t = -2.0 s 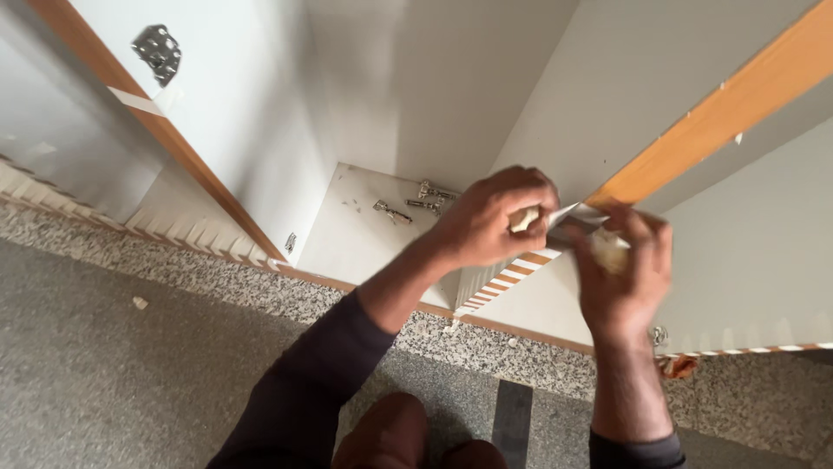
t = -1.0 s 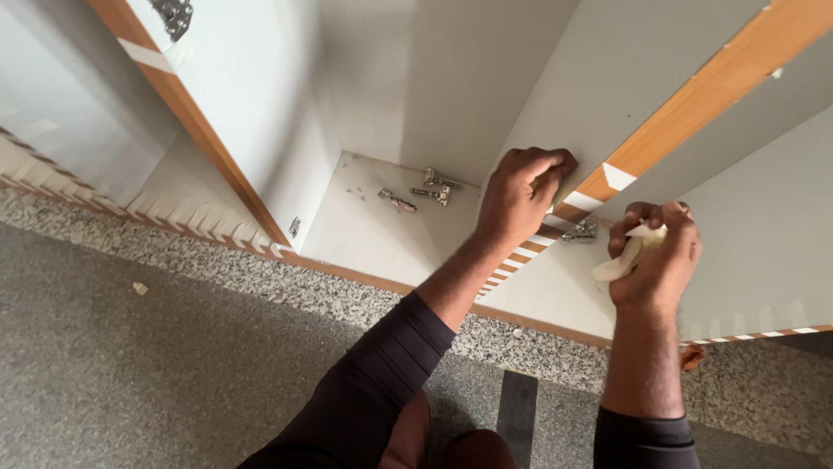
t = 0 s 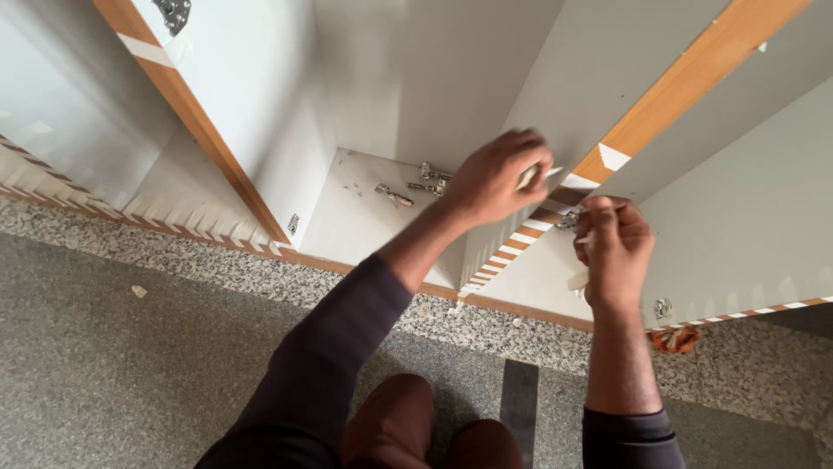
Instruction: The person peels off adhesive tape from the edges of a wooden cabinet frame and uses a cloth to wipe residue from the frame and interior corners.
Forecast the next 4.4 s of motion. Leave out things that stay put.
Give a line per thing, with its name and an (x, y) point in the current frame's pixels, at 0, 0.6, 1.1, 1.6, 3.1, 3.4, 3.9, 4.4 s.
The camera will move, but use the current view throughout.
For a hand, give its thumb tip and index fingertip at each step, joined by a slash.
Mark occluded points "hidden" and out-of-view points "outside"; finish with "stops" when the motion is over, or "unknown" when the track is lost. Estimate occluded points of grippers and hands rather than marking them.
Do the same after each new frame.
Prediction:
crumpled wad of masking tape: (583, 267) (562, 257) (556, 207) (538, 201) (577, 270) (560, 266) (557, 263) (532, 270)
crumpled ball of masking tape: (527, 176) (508, 260) (450, 286) (457, 288) hidden hidden hidden hidden
left hand: (541, 175)/(537, 168) (525, 238)/(529, 229) (448, 237)/(468, 259) (458, 244)/(474, 259) (515, 161)/(522, 149) (522, 163)/(527, 153) (525, 181)/(522, 172) (523, 216)/(516, 202)
right hand: (604, 200)/(587, 208) (577, 192)/(563, 201) (582, 158)/(575, 145) (535, 128)/(525, 130) (591, 220)/(591, 212) (570, 212)/(570, 206) (565, 202)/(551, 214) (535, 191)/(530, 207)

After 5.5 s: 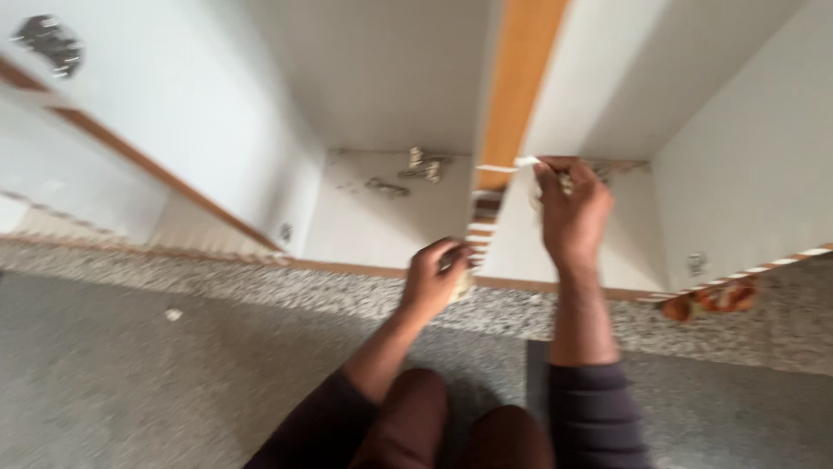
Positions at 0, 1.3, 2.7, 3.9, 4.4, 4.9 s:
crumpled wad of masking tape: (547, 193) (531, 223) (442, 241) (539, 266) (535, 266) (510, 247)
crumpled ball of masking tape: (462, 278) (472, 308) hidden hidden hidden hidden
left hand: (465, 254)/(468, 255) (483, 288)/(486, 287) (434, 195)/(445, 190) (504, 160)/(504, 144) (505, 181)/(498, 170) (497, 232)/(487, 221)
right hand: (545, 163)/(544, 166) (516, 174)/(510, 168) (443, 218)/(440, 215) (547, 232)/(547, 237) (537, 228)/(549, 239) (510, 194)/(509, 202)

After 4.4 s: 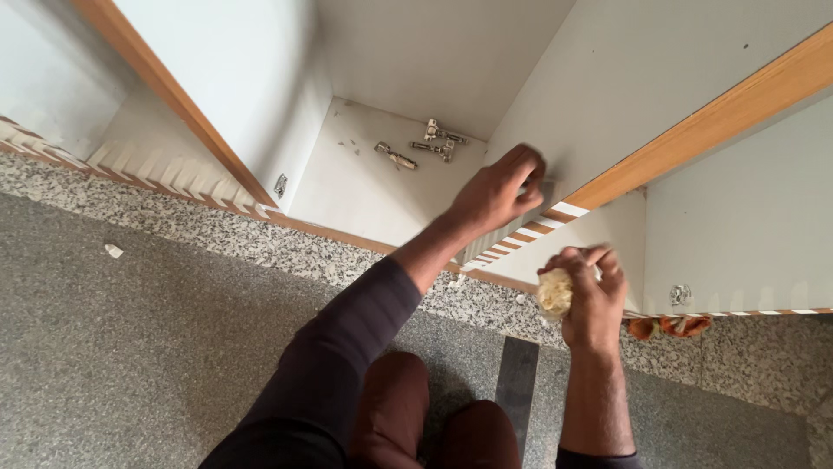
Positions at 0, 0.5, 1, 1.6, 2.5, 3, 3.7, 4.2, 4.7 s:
crumpled wad of masking tape: (557, 290) (536, 266) (602, 222) (612, 224) (528, 266) (571, 277) (599, 235) (551, 275) (516, 276)
left hand: (539, 189)/(536, 176) (525, 247)/(518, 235) (524, 184)/(526, 173) (519, 196)/(520, 185) (522, 236)/(513, 216) (494, 219)/(495, 213) (508, 198)/(514, 196) (508, 214)/(510, 218) (505, 240)/(503, 228)
right hand: (568, 251)/(577, 264) (550, 209)/(543, 215) (629, 177)/(624, 192) (639, 197)/(665, 165) (537, 216)/(527, 212) (601, 237)/(589, 245) (626, 206)/(639, 202) (562, 242)/(551, 239) (526, 228)/(514, 229)

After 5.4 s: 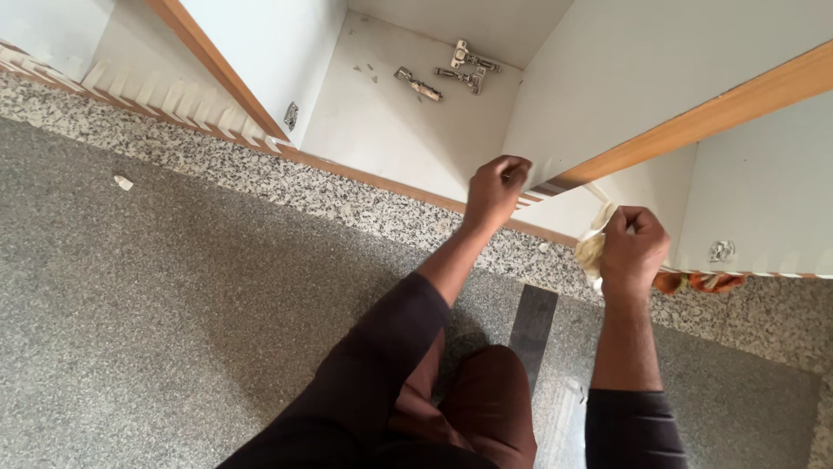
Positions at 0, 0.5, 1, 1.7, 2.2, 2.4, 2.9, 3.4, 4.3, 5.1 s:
crumpled wad of masking tape: (592, 250) (631, 186) (592, 251) (520, 256) (547, 266) (544, 267) (540, 261) (525, 250) (528, 266) (597, 208)
left hand: (524, 167)/(527, 165) (531, 167)/(535, 170) (543, 176)/(542, 177) (522, 215)/(527, 216) (531, 169)/(537, 168) (537, 181)/(540, 178) (532, 199)/(528, 194) (529, 208)/(527, 198) (540, 239)/(538, 229) (518, 188)/(526, 187)
right hand: (622, 212)/(616, 213) (712, 118)/(695, 115) (620, 228)/(611, 219) (542, 208)/(530, 214) (577, 225)/(580, 240) (574, 220)/(579, 230) (563, 208)/(557, 219) (542, 195)/(537, 196) (560, 209)/(550, 205) (648, 138)/(659, 133)

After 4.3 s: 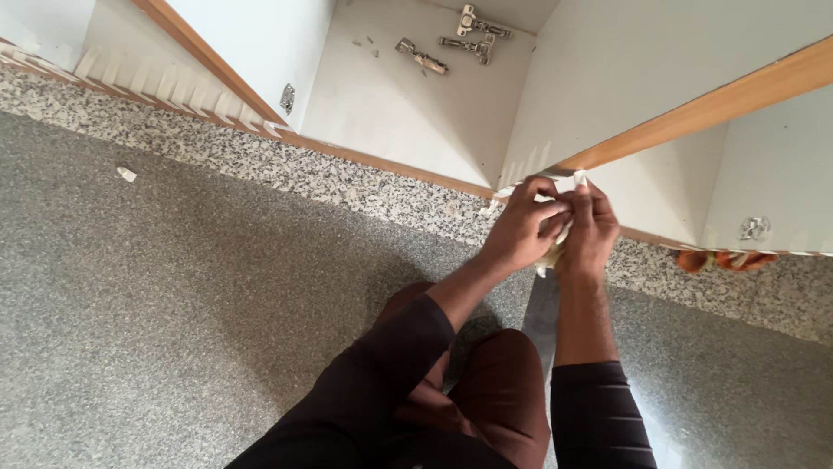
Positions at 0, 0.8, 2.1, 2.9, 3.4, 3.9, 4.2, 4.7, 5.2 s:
crumpled wad of masking tape: (551, 251) (628, 188) (529, 237) (597, 198) (617, 223) (550, 248) (541, 242) (520, 225) (518, 242)
left hand: (565, 223)/(562, 212) (540, 166)/(549, 164) (530, 202)/(533, 187) (527, 153)/(528, 158) (523, 160)/(525, 161) (529, 160)/(530, 160) (524, 160)/(528, 163) (523, 193)/(525, 185) (506, 192)/(505, 203)
right hand: (588, 190)/(577, 186) (692, 111)/(703, 105) (546, 182)/(538, 184) (632, 150)/(621, 159) (658, 193)/(659, 165) (571, 211)/(567, 209) (568, 193)/(546, 204) (534, 174)/(526, 178) (543, 208)/(537, 198)

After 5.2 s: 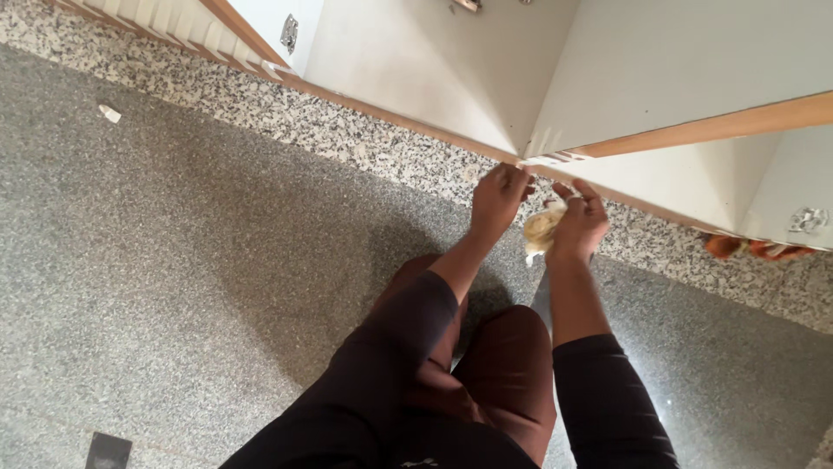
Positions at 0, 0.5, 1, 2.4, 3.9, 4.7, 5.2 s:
crumpled wad of masking tape: (540, 231) (566, 228) hidden (557, 231) (573, 229) (615, 192) (548, 206)
left hand: (533, 173)/(530, 185) (574, 159)/(576, 161) (538, 163)/(539, 163) (547, 157)/(549, 158) (523, 154)/(526, 153) (549, 125)/(549, 126) (534, 153)/(536, 147)
right hand: (574, 195)/(568, 184) (602, 178)/(583, 186) (602, 167)/(605, 171) (564, 180)/(555, 176) (587, 175)/(573, 182) (665, 134)/(657, 134) (561, 150)/(546, 157)

